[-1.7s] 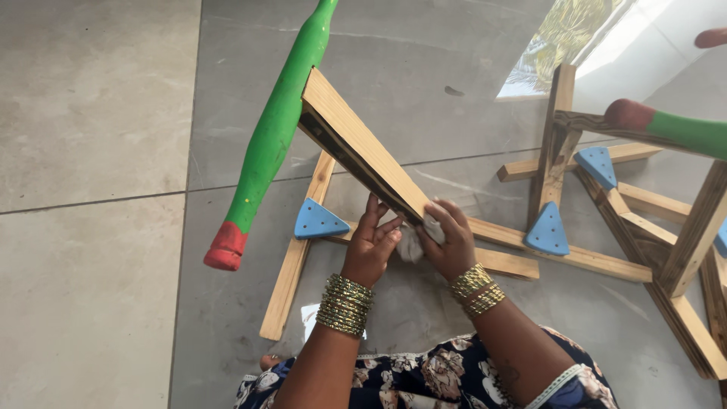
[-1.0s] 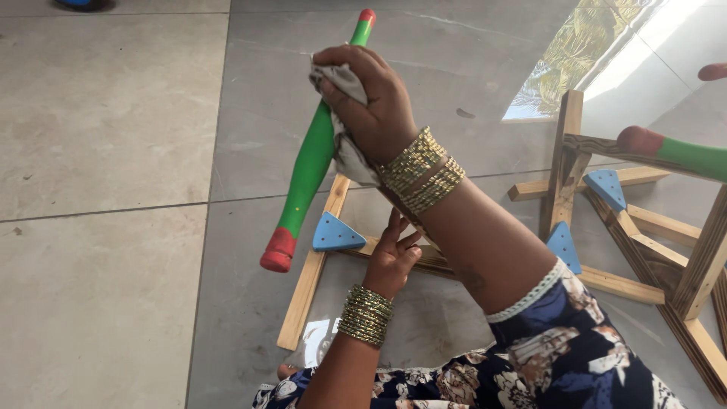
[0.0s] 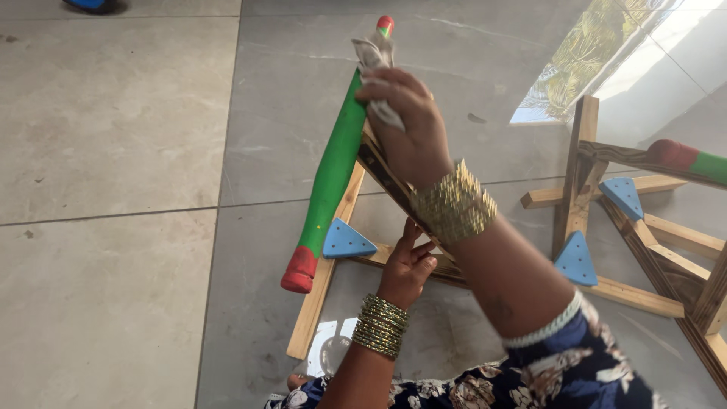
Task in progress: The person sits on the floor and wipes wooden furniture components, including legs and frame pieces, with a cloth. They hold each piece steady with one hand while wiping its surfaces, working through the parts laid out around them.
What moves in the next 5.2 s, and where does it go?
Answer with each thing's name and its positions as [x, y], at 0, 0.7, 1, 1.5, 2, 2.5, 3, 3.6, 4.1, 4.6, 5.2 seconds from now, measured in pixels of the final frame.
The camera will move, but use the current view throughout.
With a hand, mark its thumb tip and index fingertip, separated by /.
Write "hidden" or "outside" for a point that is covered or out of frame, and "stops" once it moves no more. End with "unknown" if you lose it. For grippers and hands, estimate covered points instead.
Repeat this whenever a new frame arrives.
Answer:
wooden walker frame with green and red handle: [384, 173] [366, 136] [393, 161] [391, 181] [390, 181] [386, 172] [357, 147] [379, 162] [384, 180] stops
off-white wiping cloth: [378, 80] [390, 145] [436, 208] [468, 259] [480, 275] [462, 252] [390, 164] [425, 220] [471, 280] [490, 278] [483, 278]
left hand: [431, 261]/[413, 217] [431, 260]/[425, 221] [427, 262]/[411, 214] [417, 266]/[397, 217] [418, 268]/[397, 218] [416, 264]/[399, 217] [416, 271]/[406, 218] [419, 266]/[404, 218] [408, 271]/[393, 218] stops
right hand: [373, 112]/[365, 93] [370, 170]/[395, 111] [421, 226]/[443, 185] [455, 275]/[464, 244] [471, 293]/[482, 259] [456, 266]/[463, 228] [393, 191]/[401, 126] [428, 246]/[437, 195] [473, 290]/[480, 259] [490, 296]/[493, 263] [492, 299]/[487, 259]

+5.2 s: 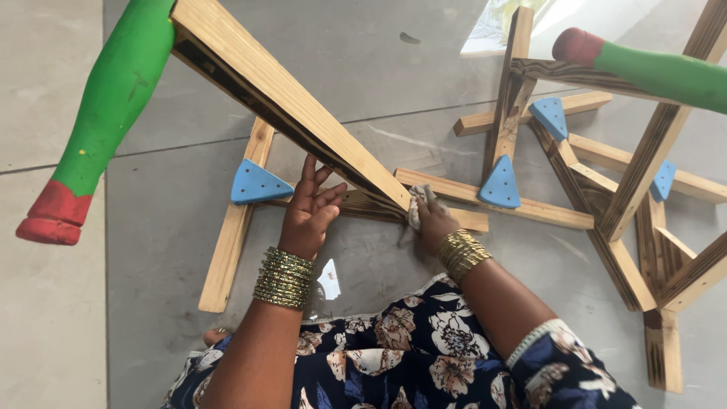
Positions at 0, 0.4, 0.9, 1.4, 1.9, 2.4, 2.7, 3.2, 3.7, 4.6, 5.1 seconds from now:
wooden walker frame with green and red handle: [293, 116] [286, 116] [290, 118] [291, 117] [301, 118] stops
off-white wiping cloth: [416, 210] [435, 216] [413, 213] [404, 214] [351, 237] [369, 234] [379, 232] [395, 229] [383, 235] [362, 245] [345, 237]
left hand: [334, 210]/[311, 154] [330, 212]/[306, 157] [328, 199]/[308, 155] [331, 196]/[311, 156] [336, 197]/[316, 155] [340, 197]/[322, 155] [340, 198]/[322, 156] stops
right hand: [425, 230]/[420, 191] [443, 218]/[450, 195] [411, 210]/[407, 201] [407, 225]/[411, 210] [361, 238]/[350, 212] [343, 222]/[342, 200] [326, 212]/[330, 189] [353, 234]/[351, 206] [328, 237]/[324, 214] [373, 236]/[379, 233] [360, 232]/[361, 224]

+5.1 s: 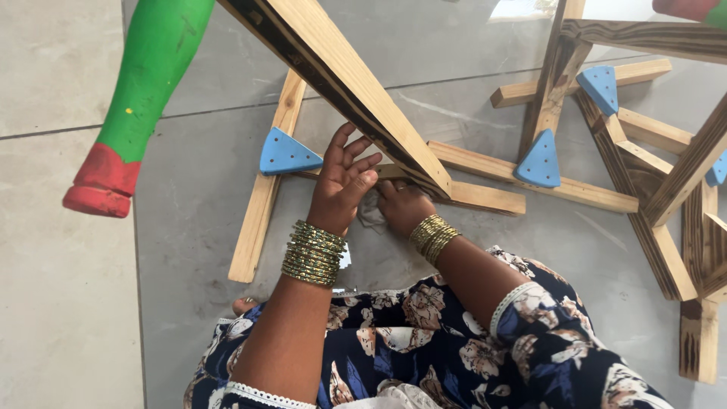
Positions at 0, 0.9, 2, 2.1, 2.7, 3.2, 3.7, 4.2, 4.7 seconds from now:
wooden walker frame with green and red handle: [338, 80] [330, 75] [316, 76] [315, 69] [323, 66] [241, 44] [330, 51] [324, 52] [313, 54]
off-white wiping cloth: [371, 211] [438, 201] [426, 171] [410, 159] [414, 167] outside [373, 134] [380, 138] [365, 68]
left hand: [371, 175]/[353, 124] [370, 176]/[346, 122] [362, 177]/[338, 127] [362, 177]/[337, 127] [366, 174]/[350, 129] [367, 167]/[362, 132] stops
right hand: [387, 207]/[387, 199] [450, 185]/[446, 168] [426, 181]/[422, 135] [416, 178]/[428, 123] [416, 171]/[423, 134] [246, 44]/outside [383, 147]/[389, 94] [390, 146]/[388, 97] [368, 58]/[358, 53]

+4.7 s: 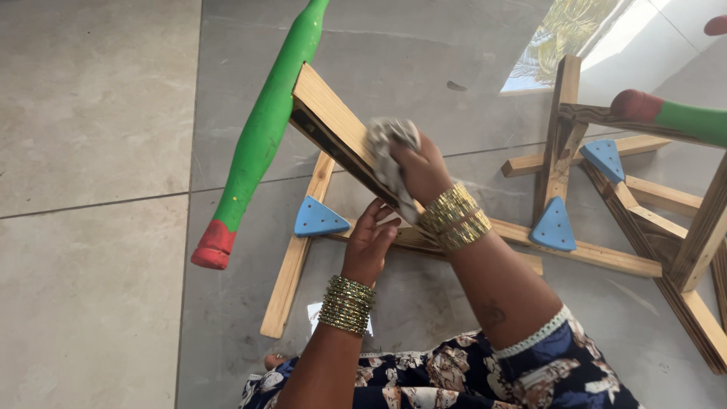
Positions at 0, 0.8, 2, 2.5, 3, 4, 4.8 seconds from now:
wooden walker frame with green and red handle: [346, 139] [337, 160] [303, 156] [294, 165] [294, 166] [319, 169] [327, 174]
off-white wiping cloth: [390, 150] [442, 228] [418, 246] [395, 243] [426, 282] [386, 286] [388, 298]
left hand: [393, 230]/[384, 196] [406, 236]/[396, 211] [389, 233]/[360, 205] [337, 220]/[295, 193] [357, 236]/[319, 211] [370, 239]/[341, 223] [373, 241]/[349, 220]
right hand: [393, 143]/[384, 138] [432, 234]/[439, 211] [405, 258]/[413, 223] [397, 251]/[398, 221] [426, 282]/[424, 280] [387, 294]/[387, 281] [397, 307]/[379, 289]

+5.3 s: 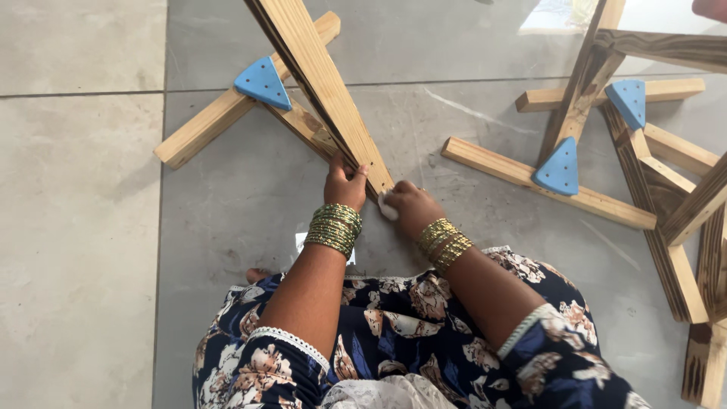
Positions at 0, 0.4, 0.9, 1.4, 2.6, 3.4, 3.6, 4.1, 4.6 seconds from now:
wooden walker frame with green and red handle: [324, 82] [322, 80] [314, 79] [311, 66] [309, 69] [296, 37] [292, 25] [321, 87] [323, 60]
off-white wiping cloth: [387, 207] [434, 246] [404, 212] [393, 193] [418, 216] [376, 154] [360, 129] outside [396, 185]
left hand: [367, 165]/[346, 145] [365, 165]/[345, 146] [364, 166]/[345, 147] [359, 158]/[340, 135] [358, 155]/[344, 146] [322, 127]/[334, 125] [312, 131]/[336, 126] [331, 136]/[346, 133] [326, 135]/[342, 133]
right hand: [395, 214]/[382, 201] [442, 257]/[428, 245] [416, 237]/[400, 229] [400, 222]/[384, 200] [424, 229]/[411, 214] [371, 206]/[359, 175] [350, 172]/[337, 137] outside [388, 184]/[397, 162]

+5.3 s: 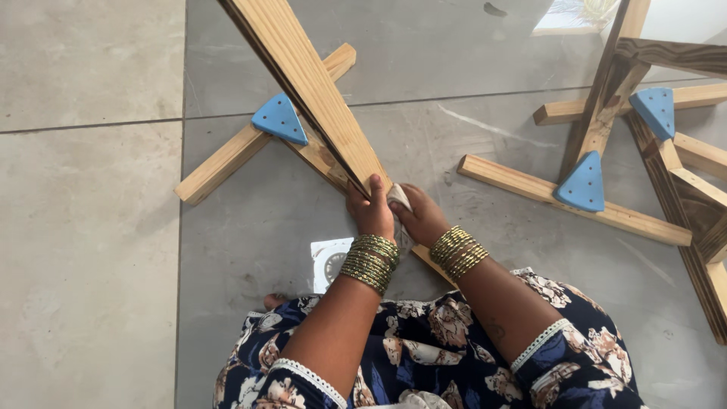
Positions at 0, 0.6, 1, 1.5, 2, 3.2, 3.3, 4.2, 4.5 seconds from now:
wooden walker frame with green and red handle: [318, 97] [298, 100] [298, 102] [281, 83] [319, 74] [357, 86] [357, 94] [362, 102] [363, 97]
off-white wiping cloth: [399, 204] [410, 214] [406, 233] [392, 215] [371, 221] [378, 166] [379, 157] [382, 170] [377, 201]
left hand: [374, 173]/[352, 172] [385, 186]/[354, 177] [392, 191]/[343, 178] [386, 191]/[341, 175] [373, 192]/[340, 168] [373, 219]/[347, 182] [368, 232]/[340, 198] [360, 236]/[338, 199] [366, 230]/[341, 198]
right hand: [391, 205]/[392, 189] [412, 223]/[423, 202] [402, 264]/[406, 251] [387, 221]/[385, 188] [369, 232]/[368, 195] [375, 196]/[389, 159] [373, 182]/[382, 147] [373, 175]/[376, 139] [382, 213]/[370, 186]

